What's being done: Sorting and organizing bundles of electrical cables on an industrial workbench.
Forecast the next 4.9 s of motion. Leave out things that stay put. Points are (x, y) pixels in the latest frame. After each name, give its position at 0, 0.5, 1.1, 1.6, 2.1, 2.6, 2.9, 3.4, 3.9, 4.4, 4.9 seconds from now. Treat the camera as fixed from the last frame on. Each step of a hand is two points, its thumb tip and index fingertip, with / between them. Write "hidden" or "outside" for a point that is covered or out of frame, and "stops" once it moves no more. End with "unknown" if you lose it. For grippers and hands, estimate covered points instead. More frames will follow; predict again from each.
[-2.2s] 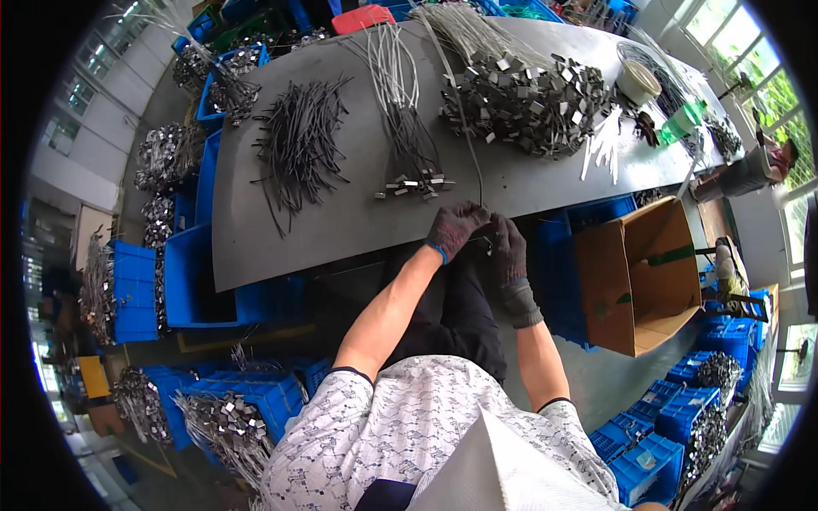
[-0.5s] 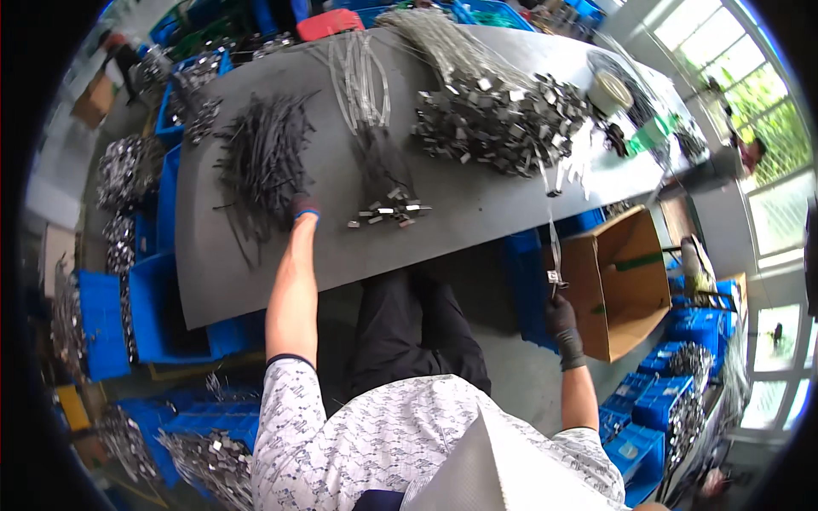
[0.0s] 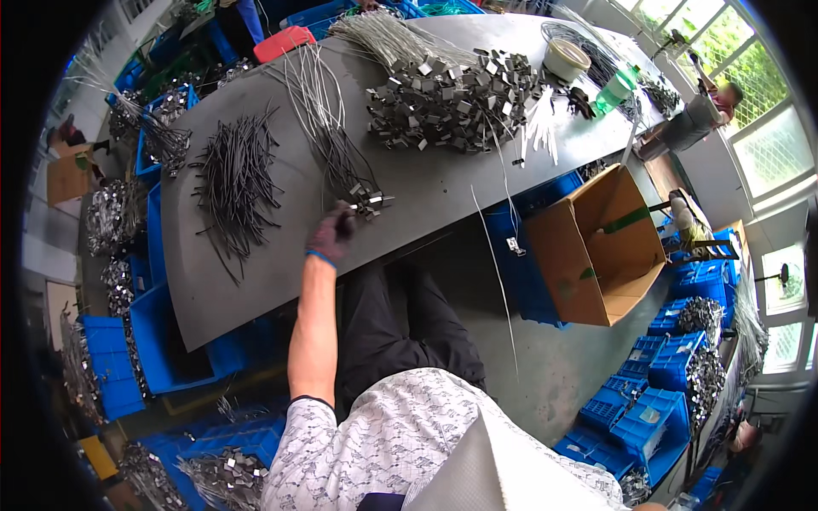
silver cable with metal end: (504, 294) (450, 248) (446, 254) (373, 145) hidden hidden hidden hidden hidden hidden hidden
silver cable with metal end: hidden hidden hidden hidden (502, 175) (514, 194) (488, 193) (515, 277) (463, 260) (448, 249) (465, 257)
thin black sleeve tube: (311, 198) (363, 146) (371, 175) (398, 191) hidden hidden hidden hidden hidden hidden hidden
thin black sleeve tube: hidden hidden hidden hidden hidden (289, 208) (262, 223) (308, 191) (400, 191) (333, 149) (349, 162)
left hand: (344, 207)/(347, 208) (415, 172)/(419, 174) (411, 202)/(413, 205) (424, 235)/(426, 236) (297, 215)/(290, 223) (285, 229)/(281, 231) (284, 239)/(285, 242) (352, 205)/(355, 206) (447, 204)/(445, 204) (372, 162)/(376, 164) (392, 187)/(397, 190)
right hand: (530, 448)/(529, 447) (507, 389)/(506, 388) (506, 386)/(506, 385) (435, 212)/(429, 219) (511, 226)/(524, 214) (486, 244)/(493, 243) (471, 263)/(475, 264) (526, 420)/(527, 418) (499, 404)/(499, 401) (510, 397)/(513, 395) (511, 408)/(514, 405)

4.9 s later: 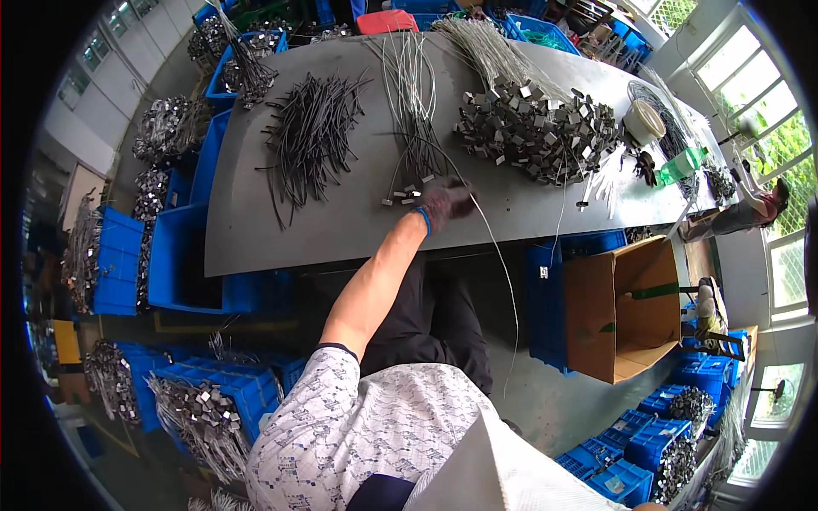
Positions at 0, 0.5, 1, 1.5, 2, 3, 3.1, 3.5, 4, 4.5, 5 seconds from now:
silver cable with metal end: (507, 275) (485, 190) (456, 133) hidden hidden hidden hidden hidden hidden hidden hidden
silver cable with metal end: (561, 215) (561, 215) (561, 215) (556, 212) (560, 239) (479, 249) (481, 252) (484, 258) (475, 141) hidden hidden
thin black sleeve tube: (437, 149) (482, 177) (453, 162) hidden hidden hidden hidden hidden hidden hidden hidden
thin black sleeve tube: hidden hidden (271, 195) (259, 190) (287, 193) (390, 140) (401, 124) (440, 136) (482, 184) hidden hidden
left hand: (470, 187)/(472, 191) (497, 222)/(493, 228) (455, 188)/(450, 189) (287, 216)/(278, 216) (311, 216)/(312, 220) (454, 158)/(455, 160) (435, 140)/(437, 142) (460, 166)/(462, 170) (486, 229)/(485, 230) (346, 178)/(337, 180) (299, 208)/(296, 212)
right hand: (493, 431)/(497, 430) (498, 314)/(502, 304) (488, 196)/(480, 196) (547, 274)/(570, 269) (516, 325)/(516, 320) (501, 392)/(500, 389) (504, 409)/(504, 407) (499, 394)/(498, 389) (493, 220)/(493, 218) (556, 197)/(572, 192) (578, 187)/(602, 191)

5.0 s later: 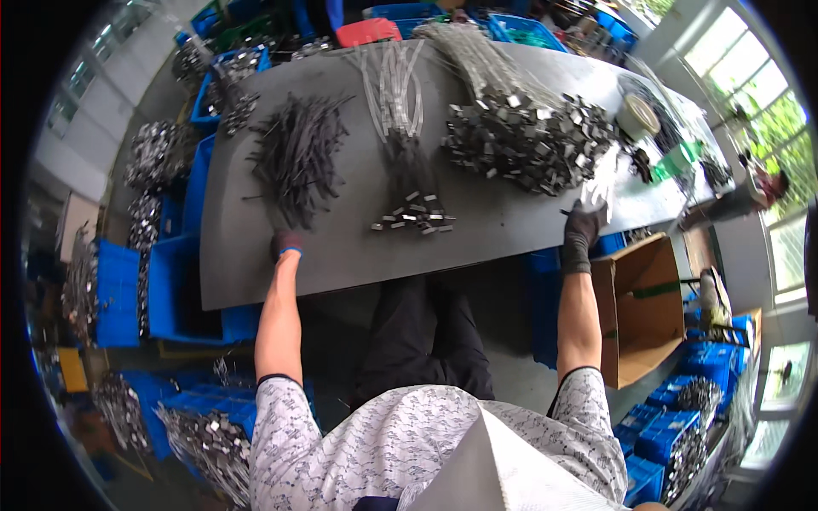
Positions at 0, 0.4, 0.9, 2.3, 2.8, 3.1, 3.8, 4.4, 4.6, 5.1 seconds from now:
silver cable with metal end: hidden (548, 172) (554, 257) (471, 256) (462, 149) (423, 149) hidden hidden hidden hidden
silver cable with metal end: hidden hidden hidden hidden hidden hidden (560, 190) (557, 263) (554, 269) (497, 256)
thin black sleeve tube: (276, 215) (270, 227) (277, 210) (418, 163) (460, 197) (424, 175) hidden hidden hidden hidden
thin black sleeve tube: hidden hidden hidden hidden hidden hidden (327, 205) (304, 221) (343, 211) (446, 190)
left hand: (290, 234)/(287, 237) (304, 247)/(305, 250) (322, 234)/(324, 235) (451, 194)/(451, 201) (462, 244)/(463, 245) (433, 200)/(433, 207) (347, 212)/(333, 215) (334, 228)/(336, 233) (373, 217)/(375, 221) (472, 202)/(472, 202)
right hand: (574, 197)/(599, 199) (554, 194)/(542, 200) (530, 403)/(530, 404) (499, 381)/(497, 380) (469, 238)/(457, 238) (469, 207)/(459, 208) (540, 204)/(546, 181) (541, 348)/(539, 346) (516, 439)/(519, 439) (502, 407)/(500, 403)

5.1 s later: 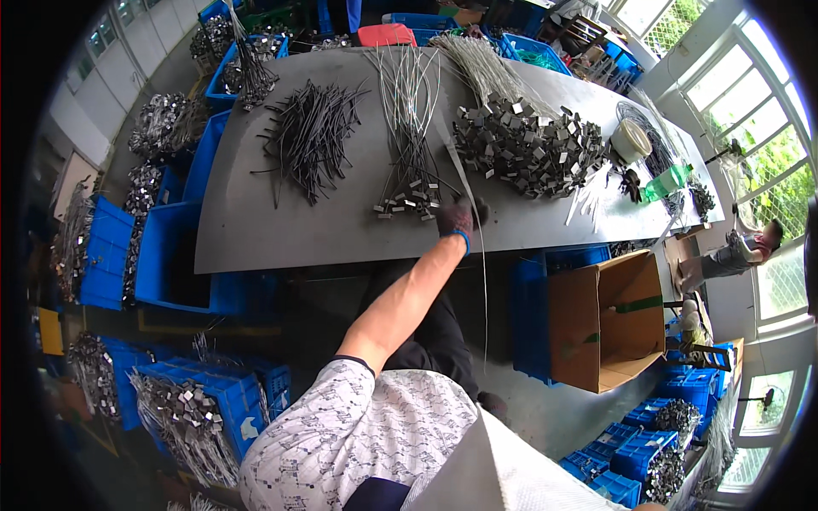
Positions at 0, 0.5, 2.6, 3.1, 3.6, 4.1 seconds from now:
silver cable with metal end: hidden hidden (510, 293) (467, 266) (463, 278) (453, 282)
thin black sleeve tube: (441, 181) (383, 131) hidden hidden hidden hidden
thin black sleeve tube: hidden hidden (309, 195) (430, 180) (419, 154) (427, 156)
left hand: (464, 193)/(464, 194) (432, 166)/(435, 172) (328, 216)/(329, 218) (463, 200)/(463, 204) (443, 175)/(444, 179) (443, 188)/(442, 189)
right hand: (482, 404)/(480, 400) (486, 424)/(485, 421) (490, 446)/(493, 446) (493, 404)/(490, 400) (499, 425)/(499, 425) (503, 431)/(503, 429)

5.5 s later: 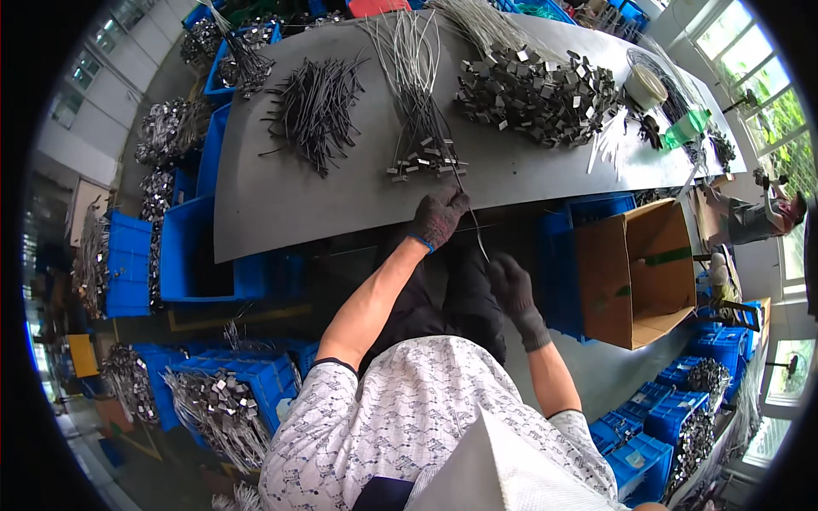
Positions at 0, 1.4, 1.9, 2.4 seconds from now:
bundle of sleeved cables: (419, 102) (410, 114) (446, 128) (428, 79)
left hand: (466, 195)/(464, 198) (427, 163)/(430, 150) (454, 121)/(459, 133) (437, 19)/(449, 19)
right hand: (497, 267)/(496, 260) (403, 131)/(412, 137) (464, 184)/(465, 185) (448, 175)/(455, 159)

